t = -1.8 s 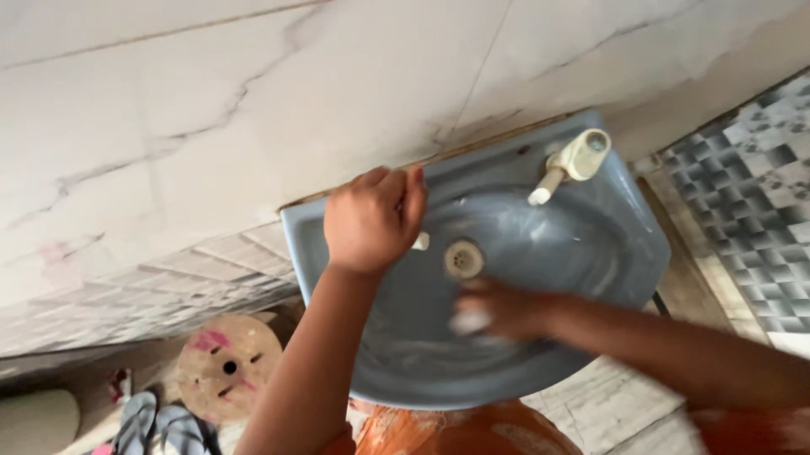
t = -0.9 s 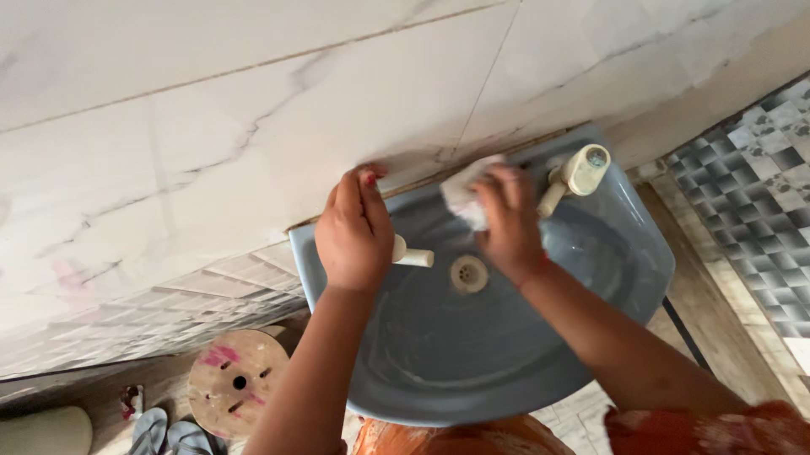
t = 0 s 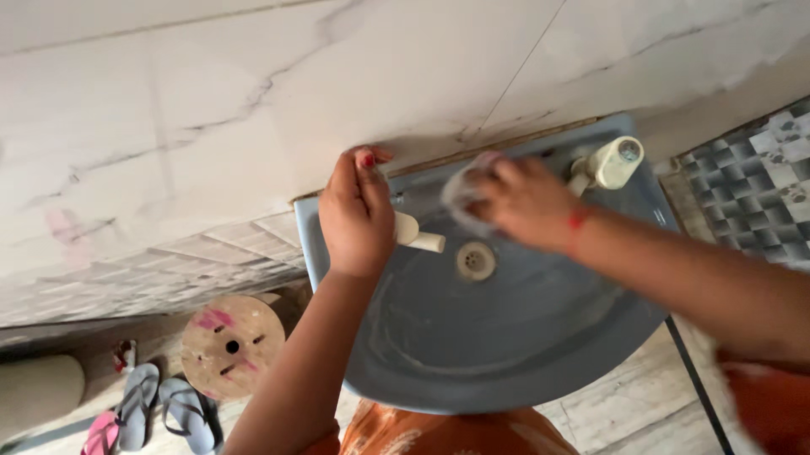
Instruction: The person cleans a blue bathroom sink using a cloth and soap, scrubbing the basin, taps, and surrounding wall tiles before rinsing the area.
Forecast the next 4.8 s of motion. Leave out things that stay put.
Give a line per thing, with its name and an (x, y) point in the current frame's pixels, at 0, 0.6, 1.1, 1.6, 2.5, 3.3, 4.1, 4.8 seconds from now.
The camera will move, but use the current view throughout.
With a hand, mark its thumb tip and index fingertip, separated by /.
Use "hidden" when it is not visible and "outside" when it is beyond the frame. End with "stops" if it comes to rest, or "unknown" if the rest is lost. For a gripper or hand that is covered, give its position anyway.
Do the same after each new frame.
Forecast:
soapy white and pink cloth: (468, 192) (501, 172) (463, 193) (451, 201) (425, 208) (470, 201) (451, 214) (471, 250)
left hand: (368, 154)/(383, 159) (360, 153)/(379, 159) (380, 161)/(389, 175) (380, 162)/(389, 175) (385, 166)/(389, 178) (414, 174)/(413, 183) (424, 185)/(411, 204) (424, 197)/(415, 205)
right hand: (495, 217)/(464, 210) (524, 199)/(492, 194) (495, 208)/(459, 205) (482, 210)/(457, 207) (450, 210)/(420, 202) (501, 202)/(449, 195) (462, 214)/(432, 203) (490, 265)/(456, 220)

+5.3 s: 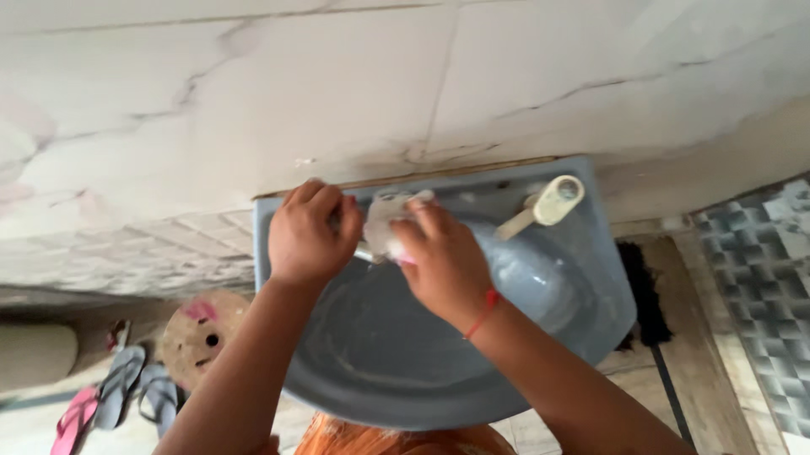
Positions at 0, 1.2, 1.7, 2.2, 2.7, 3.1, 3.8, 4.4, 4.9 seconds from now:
soapy white and pink cloth: (390, 225) (487, 188) (497, 195) (513, 179) (516, 186) (521, 176) (503, 186) (501, 187) (509, 184)
left hand: (352, 200)/(342, 212) (479, 225)/(476, 187) (484, 234)/(481, 195) (486, 198)/(513, 192) (508, 204)/(523, 187) (509, 194)/(522, 185) (498, 205)/(511, 194) (489, 210)/(506, 195) (501, 206)/(516, 191)
right hand: (400, 254)/(394, 224) (495, 208)/(508, 174) (567, 299)/(558, 287) (562, 294)/(562, 281) (558, 298)/(554, 283) (560, 298)/(559, 282) (546, 297)/(545, 286) (553, 291)/(550, 279) (554, 296)/(554, 280)

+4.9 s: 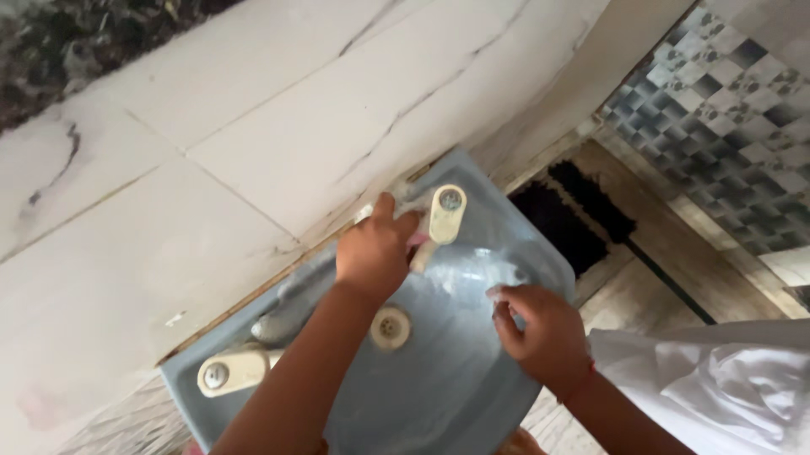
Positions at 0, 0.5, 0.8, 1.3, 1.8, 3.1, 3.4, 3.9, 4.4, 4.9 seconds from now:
soapy white and pink cloth: (408, 217) (412, 210) (444, 217) (483, 163) (502, 156) (482, 172) (483, 150) (476, 198) (476, 193) (499, 160)
left hand: (412, 242)/(417, 220) (414, 235)/(414, 206) (459, 220)/(420, 199) (497, 178)/(475, 152) (514, 167)/(489, 144) (496, 175)/(473, 149) (494, 174)/(467, 148) (492, 206)/(479, 186) (496, 207)/(473, 187) (509, 149)/(485, 145)

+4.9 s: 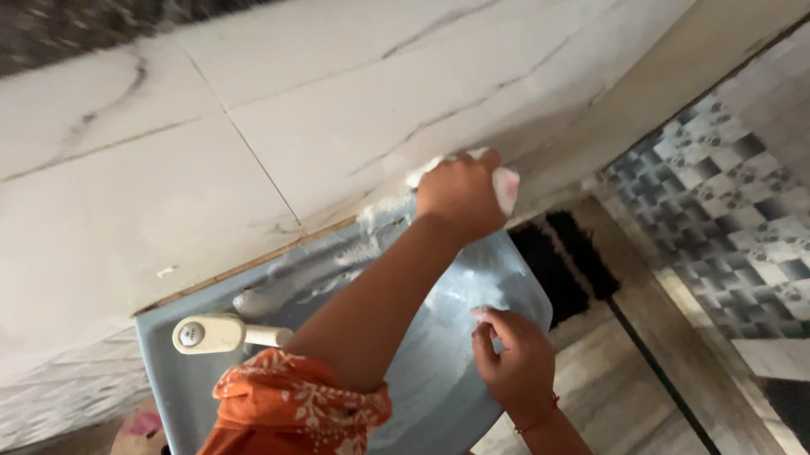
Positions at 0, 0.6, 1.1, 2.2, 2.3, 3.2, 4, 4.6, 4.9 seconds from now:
soapy white and pink cloth: (499, 185) (480, 299) (464, 234) (469, 188) (481, 205) (489, 227) (473, 217) (469, 235) (453, 192)
left hand: (509, 176)/(488, 168) (469, 325)/(479, 278) (470, 239)/(466, 198) (437, 216)/(443, 207) (434, 218)/(440, 206) (436, 232)/(444, 212) (426, 218)/(432, 196) (425, 226)/(436, 204) (429, 231)/(444, 206)
right hand: (481, 325)/(475, 311) (504, 294)/(495, 270) (474, 253)/(473, 225) (472, 215)/(463, 192) (471, 214)/(470, 190) (503, 217)/(472, 213) (470, 203)/(459, 186) (474, 235)/(471, 208) (455, 167)/(433, 187)

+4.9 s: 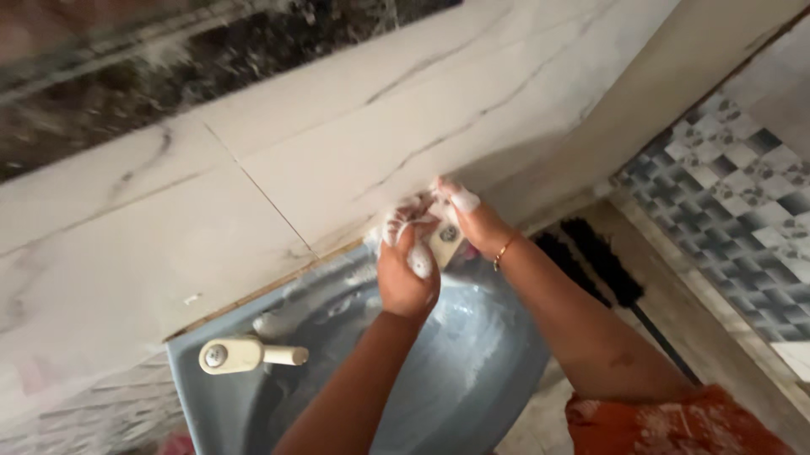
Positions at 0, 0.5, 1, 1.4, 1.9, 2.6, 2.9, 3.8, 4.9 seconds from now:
soapy white and pink cloth: (445, 206) (434, 199) (452, 282) (504, 292) (475, 226) (453, 225) (430, 221) (467, 282) (466, 278)
left hand: (421, 244)/(433, 221) (417, 238)/(423, 227) (419, 217)/(430, 212) (426, 264)/(421, 254) (430, 294)/(410, 271) (440, 282)/(409, 270) (451, 276)/(423, 263) (429, 279)/(419, 278) (399, 299)/(403, 293)
right hand: (445, 183)/(427, 202) (458, 178)/(437, 185) (447, 283)/(467, 256) (517, 291)/(519, 260) (473, 218)/(437, 216) (438, 210)/(434, 229) (431, 197)/(422, 215) (451, 292)/(441, 269) (440, 291)/(438, 279)

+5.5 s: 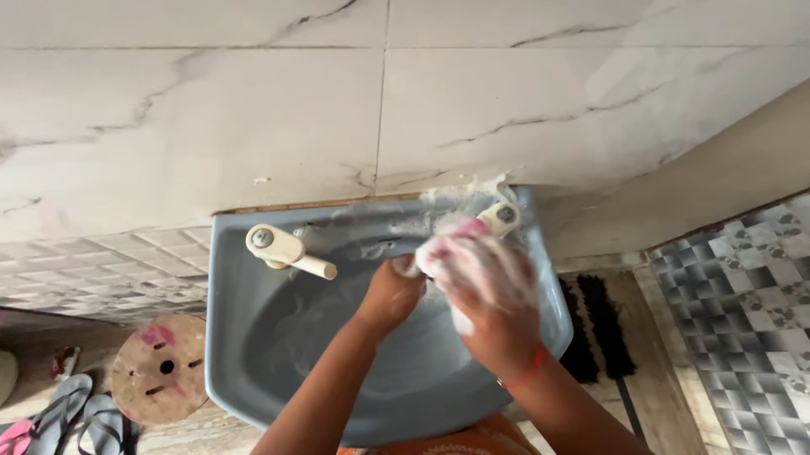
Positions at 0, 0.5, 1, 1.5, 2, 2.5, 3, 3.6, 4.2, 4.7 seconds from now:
soapy white and pink cloth: (466, 259) (373, 229) (294, 223) (250, 229) (274, 228) (284, 226) (279, 225) (273, 238) (305, 219) (285, 224)
left hand: (424, 274)/(430, 276) (317, 280)/(324, 292) (265, 322)/(247, 276) (264, 275)/(222, 232) (264, 266)/(260, 245) (258, 248)/(260, 236) (257, 253)/(254, 235) (273, 270)/(266, 276) (261, 245)/(257, 239) (269, 257)/(265, 238)
right hand: (456, 273)/(437, 257) (371, 243)/(352, 219) (310, 217)/(295, 220) (260, 231)/(239, 216) (312, 216)/(300, 202) (342, 252)/(338, 239) (343, 247)/(340, 239) (331, 244)/(320, 238) (351, 253)/(337, 239) (328, 232)/(322, 222)

